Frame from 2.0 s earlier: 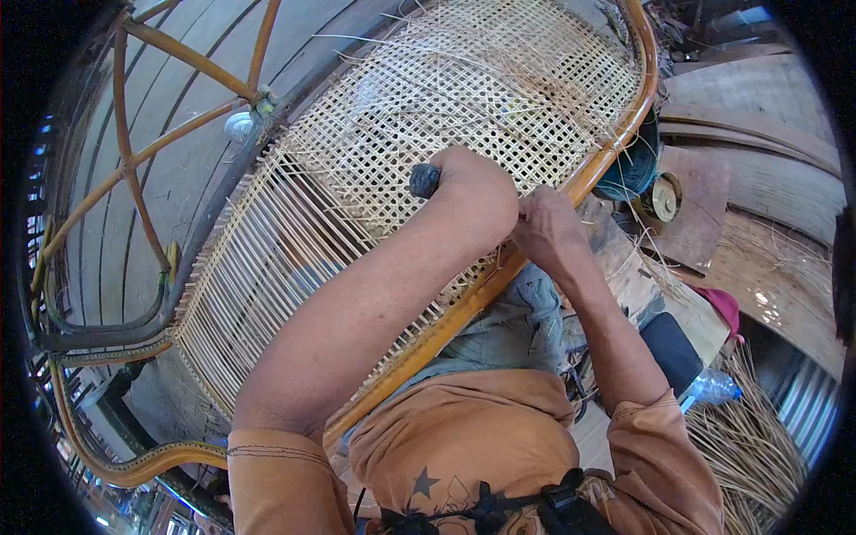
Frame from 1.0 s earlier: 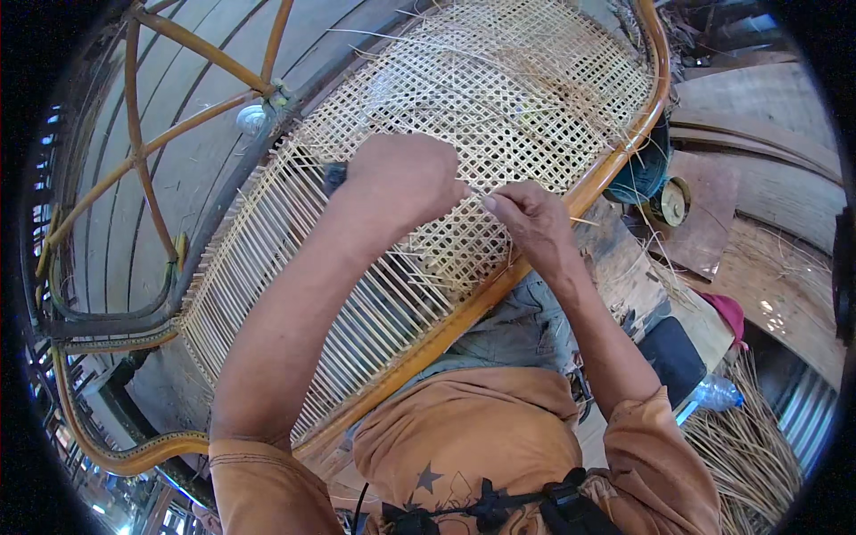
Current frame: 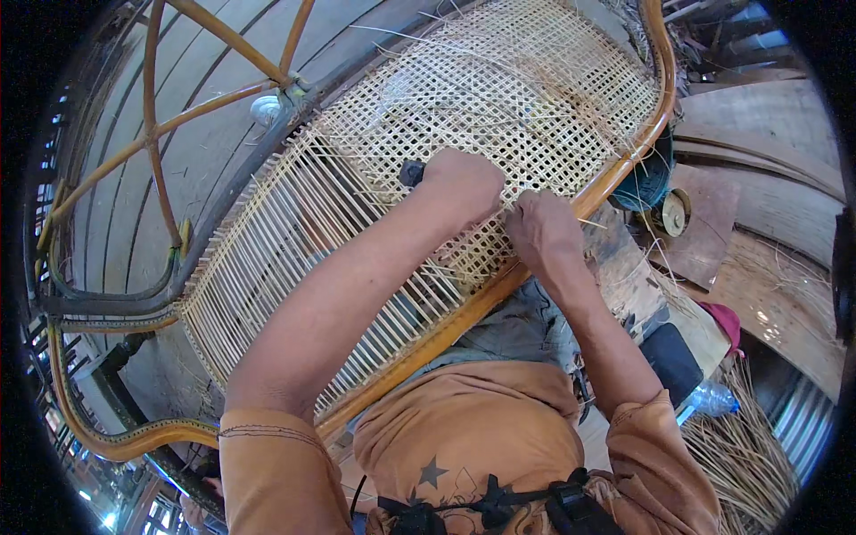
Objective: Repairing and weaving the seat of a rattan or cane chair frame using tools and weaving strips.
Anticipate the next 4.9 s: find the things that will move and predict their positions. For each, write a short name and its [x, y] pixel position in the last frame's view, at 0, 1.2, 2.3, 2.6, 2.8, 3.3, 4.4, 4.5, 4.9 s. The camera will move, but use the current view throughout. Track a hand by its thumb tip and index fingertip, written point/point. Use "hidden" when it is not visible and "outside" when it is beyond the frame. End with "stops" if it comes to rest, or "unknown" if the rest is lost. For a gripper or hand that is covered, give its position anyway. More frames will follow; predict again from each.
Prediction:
knife with black wrapped handle: [417, 174] [472, 180] [419, 183] [398, 184] [380, 188] [369, 190] [534, 194] [536, 193] [522, 202]
short thin cane strip: [575, 218] [573, 227] [548, 210] [555, 208] [549, 206] hidden hidden [632, 189] [617, 198]
left hand: [491, 206]/[473, 195] [495, 198]/[458, 206] [416, 194]/[399, 195] [396, 193]/[379, 192] [381, 203]/[363, 202] [375, 202]/[357, 205] [558, 208]/[546, 214] stops
right hand: [520, 213]/[524, 217] [590, 235]/[595, 235] [554, 215]/[565, 213] [563, 214]/[570, 212] [563, 208]/[570, 208] [561, 214]/[568, 211] [613, 200]/[610, 197] [627, 215]/[625, 209] [575, 208]/[571, 196]

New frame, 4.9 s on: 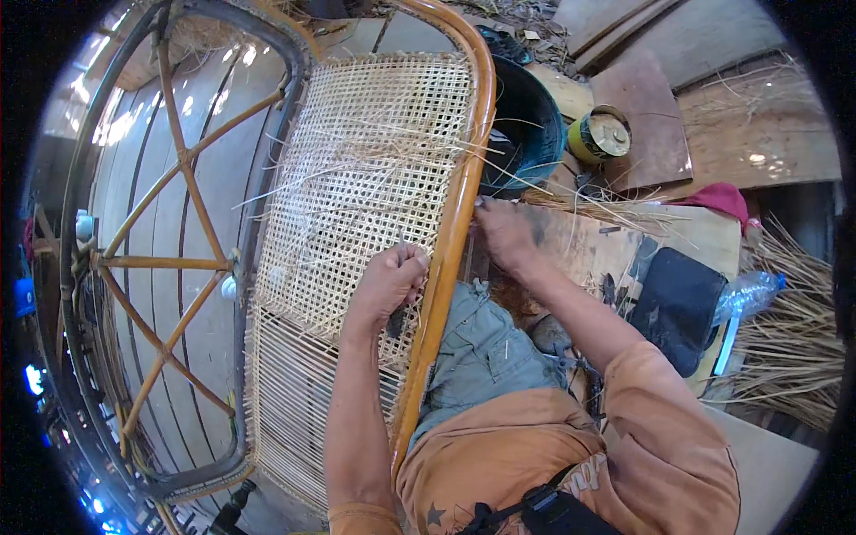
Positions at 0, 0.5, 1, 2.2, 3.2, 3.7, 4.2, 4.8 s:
knife with black wrapped handle: [400, 274] [402, 274] [400, 280] [403, 274] [400, 268] [410, 251] [375, 299] [380, 291]
short thin cane strip: [505, 188] [502, 207] [492, 238] [458, 254] [540, 236] [508, 218] [474, 235] [426, 259]
left hand: [428, 259]/[427, 266] [428, 259]/[429, 266] [428, 257]/[428, 262] [432, 256]/[430, 265] [424, 263]/[419, 271] [424, 256]/[419, 274] [385, 296]/[370, 294] [377, 298]/[373, 294]
right hand: [481, 223]/[473, 215] [510, 197]/[508, 202] [514, 235]/[510, 232] [479, 259]/[472, 254] [557, 244]/[555, 236] [525, 222]/[524, 217] [483, 243]/[476, 231] [444, 255]/[439, 248]

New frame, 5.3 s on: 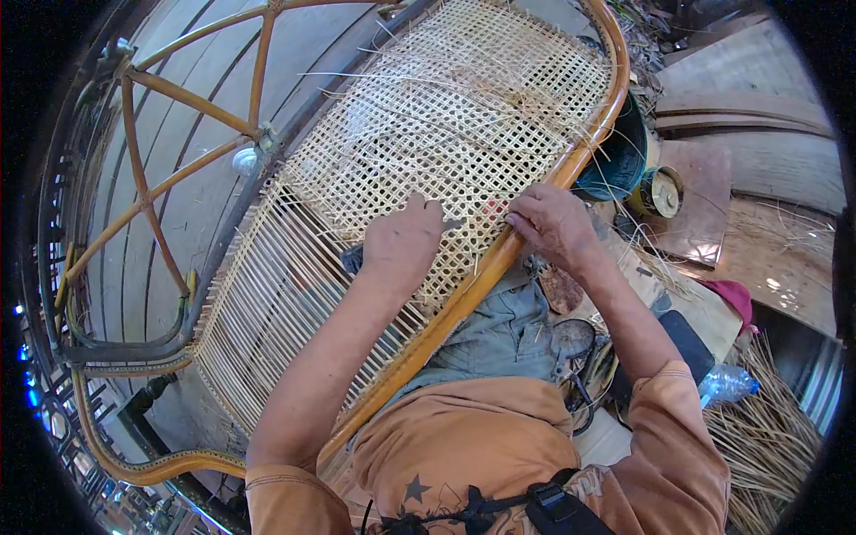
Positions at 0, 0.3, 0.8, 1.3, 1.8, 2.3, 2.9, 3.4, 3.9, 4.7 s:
knife with black wrapped handle: [401, 242] [430, 213] [426, 210] [422, 211] [416, 210] [381, 303] [427, 294] [421, 307] [423, 301] [479, 196]
small cane piece: hidden hidden hidden hidden hidden hidden hidden [600, 305] [604, 302] [512, 203]
left hand: [431, 230]/[428, 223] [446, 225]/[417, 233] [439, 227]/[414, 238] [431, 230]/[412, 242] [431, 232]/[401, 238] [419, 306]/[416, 311] [458, 298]/[448, 301] [452, 310]/[445, 313] [458, 303]/[448, 306] [489, 223]/[469, 232]
right hand: [514, 219]/[518, 213] [515, 222]/[518, 214] [523, 216]/[523, 208] [542, 233]/[518, 222] [544, 222]/[536, 200] [625, 288]/[624, 287] [617, 300]/[616, 293] [602, 314]/[604, 307] [608, 308]/[608, 299] [527, 207]/[525, 201]

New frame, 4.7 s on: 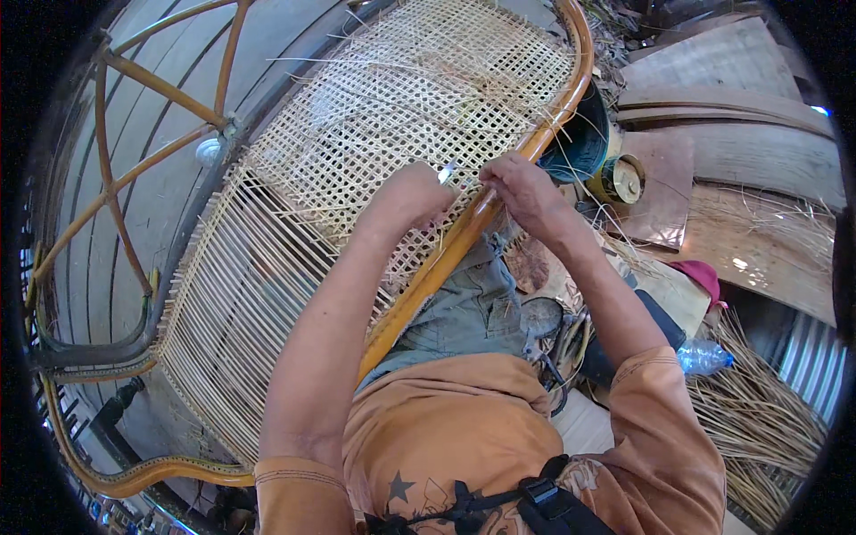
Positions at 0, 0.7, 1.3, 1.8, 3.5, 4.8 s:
knife with black wrapped handle: [443, 175] [460, 172] [403, 198] [398, 188] [346, 194] [329, 182]
small cane piece: [476, 181] [473, 183] [471, 186] [463, 190] [433, 165] hidden
left hand: [453, 202]/[433, 212] [444, 200]/[441, 199] [402, 210]/[385, 205] [411, 204]/[384, 211] [373, 191]/[370, 191] [388, 200]/[384, 196]
right hand: [491, 185]/[489, 179] [489, 186]/[487, 182] [482, 190]/[482, 183] [470, 191]/[481, 185] [437, 153]/[436, 158] [436, 206]/[441, 210]

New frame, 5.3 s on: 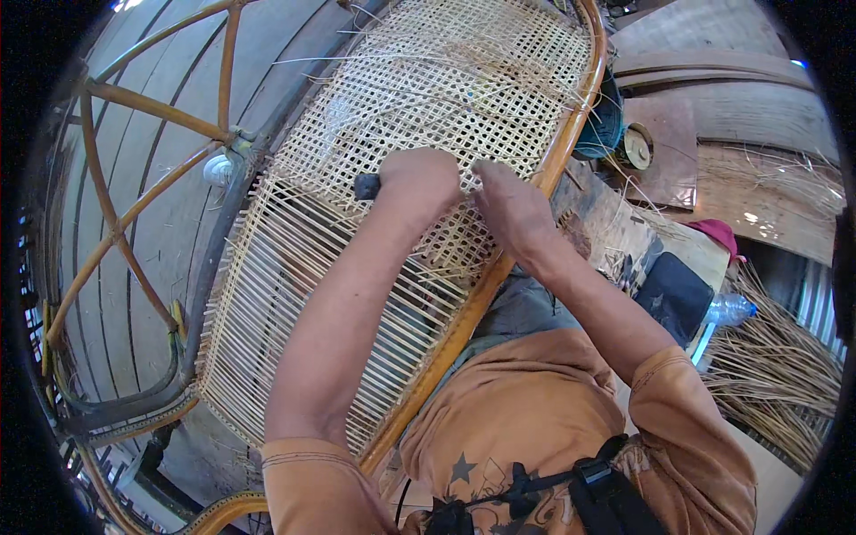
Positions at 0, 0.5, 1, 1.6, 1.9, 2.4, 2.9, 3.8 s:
knife with black wrapped handle: [373, 186] [344, 199] [404, 161] [334, 182] [297, 211] [356, 184] [357, 179] [375, 210]
small cane piece: hidden [450, 198] hidden hidden hidden hidden hidden [472, 203]
left hand: [445, 188]/[425, 184] [425, 195]/[404, 191] [455, 184]/[448, 186] [415, 191]/[402, 184] [386, 194]/[361, 192] [418, 191]/[414, 191] [419, 194]/[421, 192] [414, 207]/[395, 201]
right hand: [480, 187]/[483, 177] [461, 197]/[470, 198] [468, 202]/[479, 199] [470, 198]/[474, 194] [459, 186]/[467, 184] [460, 204]/[471, 201] [457, 205]/[470, 204] [482, 192]/[494, 188]

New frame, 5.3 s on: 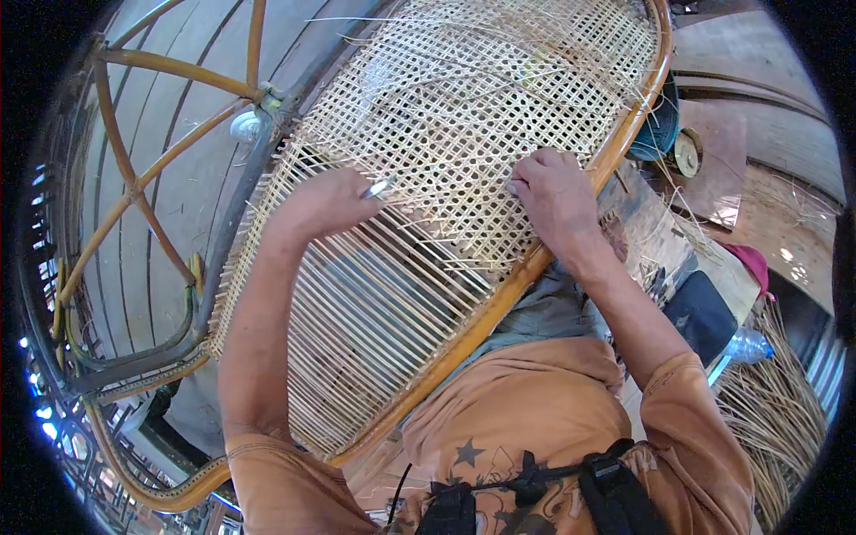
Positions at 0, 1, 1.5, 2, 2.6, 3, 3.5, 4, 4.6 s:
knife with black wrapped handle: [373, 191] [356, 175] [393, 150] [371, 164] [294, 172] [361, 159] [393, 141] [374, 145] [329, 154]
small cane piece: hidden [477, 187] hidden hidden [423, 176] hidden hidden hidden hidden
left hand: [374, 205]/[357, 208] [426, 186]/[420, 184] [446, 177]/[442, 174] [431, 185]/[427, 180] [405, 182]/[376, 174] [423, 181]/[420, 180] [440, 178]/[439, 174] [425, 190]/[430, 180] [394, 183]/[388, 174]
right hand: [516, 185]/[522, 178] [479, 189]/[486, 191] [480, 200]/[492, 198] [480, 198]/[486, 201] [434, 175]/[451, 187] [468, 197]/[477, 199] [472, 197]/[478, 196] [468, 192]/[479, 192] [465, 188]/[477, 181]

